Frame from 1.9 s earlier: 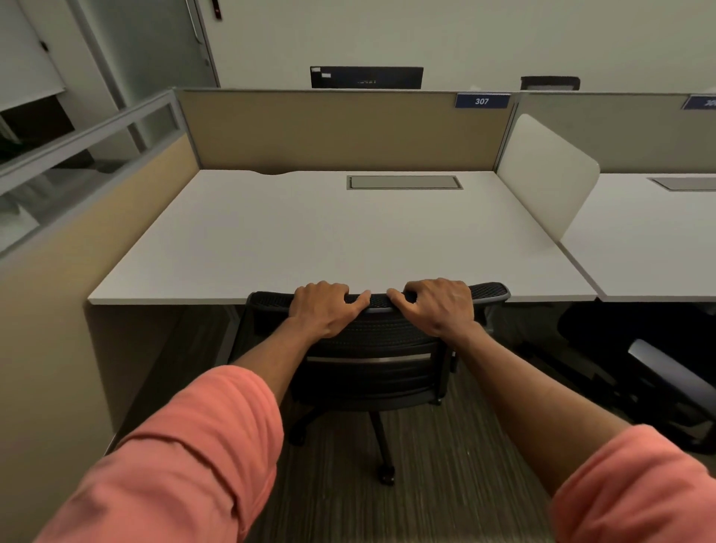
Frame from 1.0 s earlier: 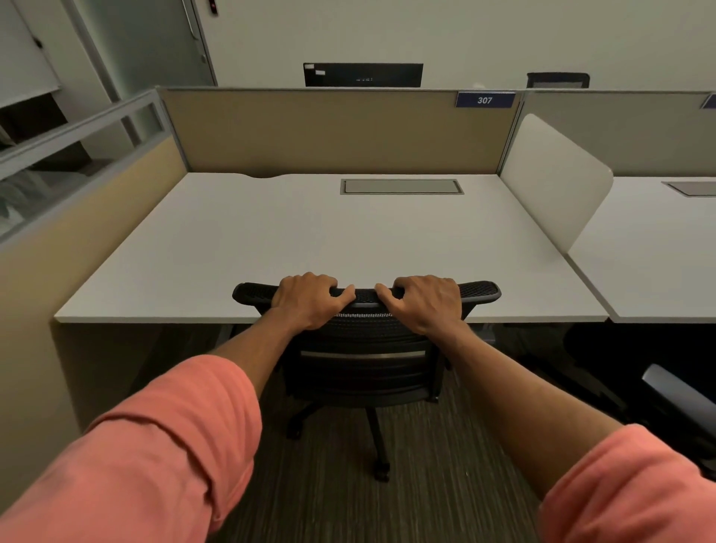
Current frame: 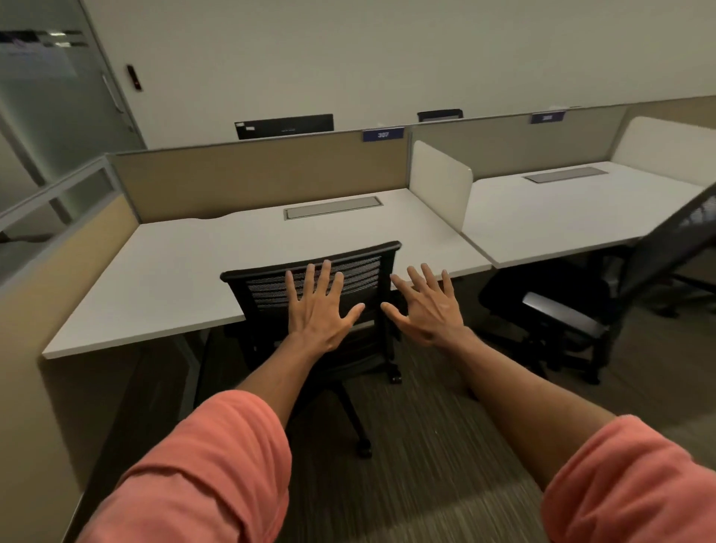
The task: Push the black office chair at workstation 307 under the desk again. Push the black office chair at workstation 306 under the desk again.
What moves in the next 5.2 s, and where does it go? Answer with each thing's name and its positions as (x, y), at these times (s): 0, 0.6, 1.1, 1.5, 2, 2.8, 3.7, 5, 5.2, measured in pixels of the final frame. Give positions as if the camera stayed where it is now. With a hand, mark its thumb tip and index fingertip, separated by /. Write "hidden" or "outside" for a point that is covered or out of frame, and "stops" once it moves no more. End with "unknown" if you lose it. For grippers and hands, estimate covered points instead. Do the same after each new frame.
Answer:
black office chair: (599, 302) (599, 302) (599, 302) (599, 302) (599, 302) (599, 302) (606, 296) (671, 320) (692, 331)
left hand: (361, 301)/(338, 268) (614, 366)/(578, 315) outside outside outside outside outside/(696, 215) outside outside
right hand: (384, 303)/(394, 271) (628, 377)/(639, 338) outside outside outside outside outside/(700, 205) outside outside

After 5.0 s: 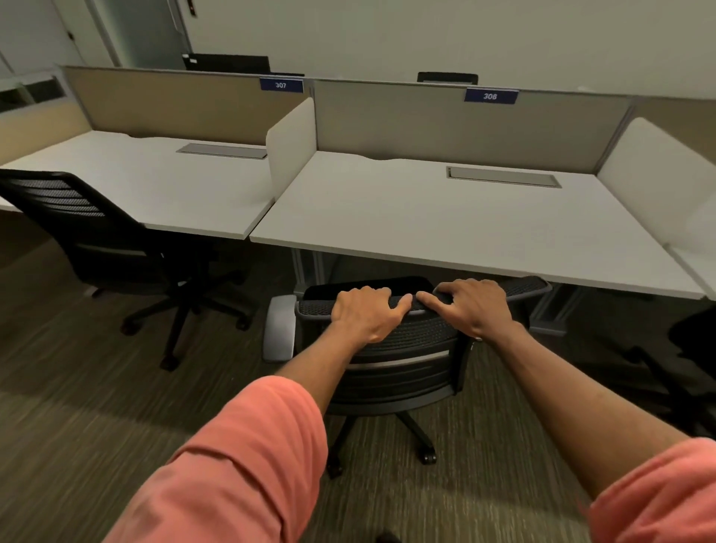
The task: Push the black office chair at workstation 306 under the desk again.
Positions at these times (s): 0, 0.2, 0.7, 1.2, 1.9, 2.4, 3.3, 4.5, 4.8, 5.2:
black office chair: (392, 360) (394, 378) (410, 400) (412, 390) (425, 348) (432, 321) (435, 306) (428, 304) stops
left hand: (409, 295)/(384, 308) (410, 320)/(380, 333) (417, 349)/(384, 361) (427, 323)/(391, 337) (451, 260)/(422, 276) (458, 226)/(433, 242) (459, 208)/(437, 223) (472, 227)/(454, 205) (486, 264)/(471, 231) (575, 356)/(555, 307)
right hand: (420, 290)/(436, 302) (422, 318)/(441, 326) (432, 351)/(458, 352) (441, 323)/(467, 342) (462, 259)/(482, 279) (468, 225)/(483, 245) (471, 206)/(485, 226) (478, 221)/(490, 204) (502, 261)/(522, 233) (596, 361)/(623, 325)

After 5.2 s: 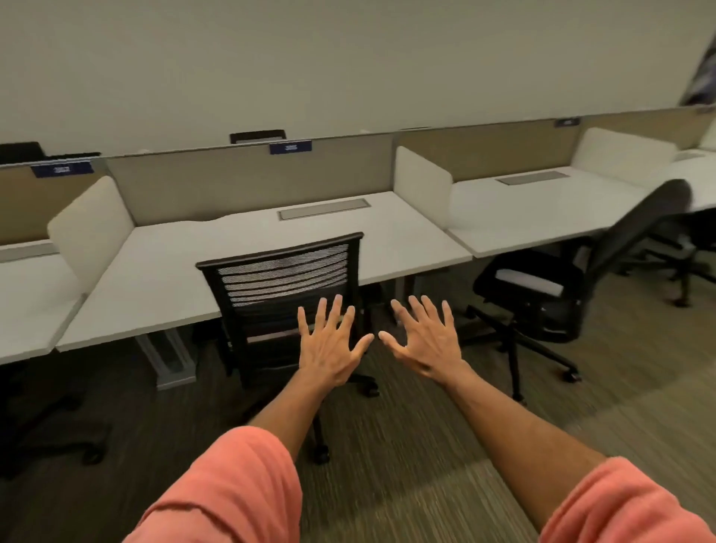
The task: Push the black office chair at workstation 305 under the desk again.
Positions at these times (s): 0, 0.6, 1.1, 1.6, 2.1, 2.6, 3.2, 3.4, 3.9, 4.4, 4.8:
black office chair: (565, 286) (565, 286) (565, 286) (565, 286) (565, 286) (565, 286) (574, 285) (567, 287) (572, 287) (592, 294) (619, 306)
left hand: (369, 333)/(351, 303) (675, 363)/(636, 324) outside outside outside outside/(701, 190) (672, 198)/(641, 200) (675, 198)/(647, 206) (678, 202)/(663, 217) (710, 211)/(692, 226) outside
right hand: (382, 331)/(395, 298) (696, 368)/(712, 339) outside outside outside outside (675, 188)/(659, 185) (668, 195)/(647, 204) (686, 196)/(664, 210) outside/(692, 219) outside

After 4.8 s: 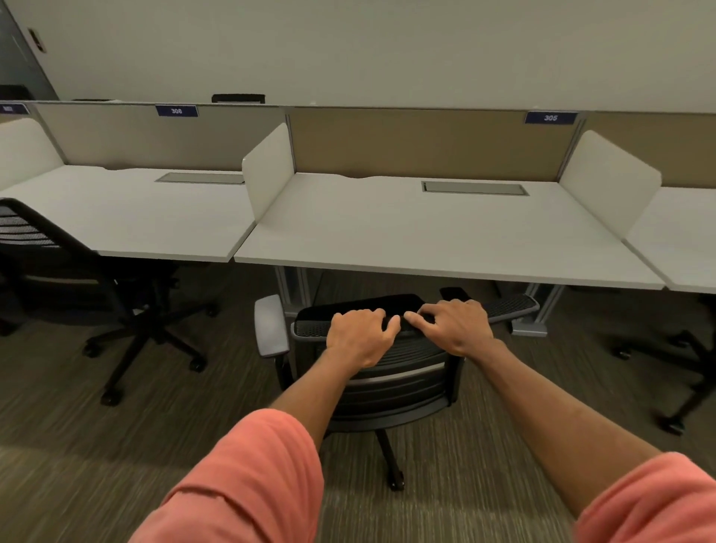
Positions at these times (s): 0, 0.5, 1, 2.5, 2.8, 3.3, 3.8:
black office chair: (383, 375) (396, 407) (394, 410) (428, 336) (433, 323) (437, 314) (436, 312)
left hand: (396, 313)/(380, 324) (404, 355)/(375, 368) (395, 348)/(366, 363) (451, 242)/(430, 258) (456, 230)/(435, 245) (457, 219)/(439, 234) (454, 217)/(437, 231)
right hand: (408, 307)/(418, 313) (415, 353)/(431, 361) (409, 346)/(425, 353) (458, 241)/(473, 261) (464, 228)/(478, 248) (466, 219)/(480, 239) (467, 217)/(479, 237)

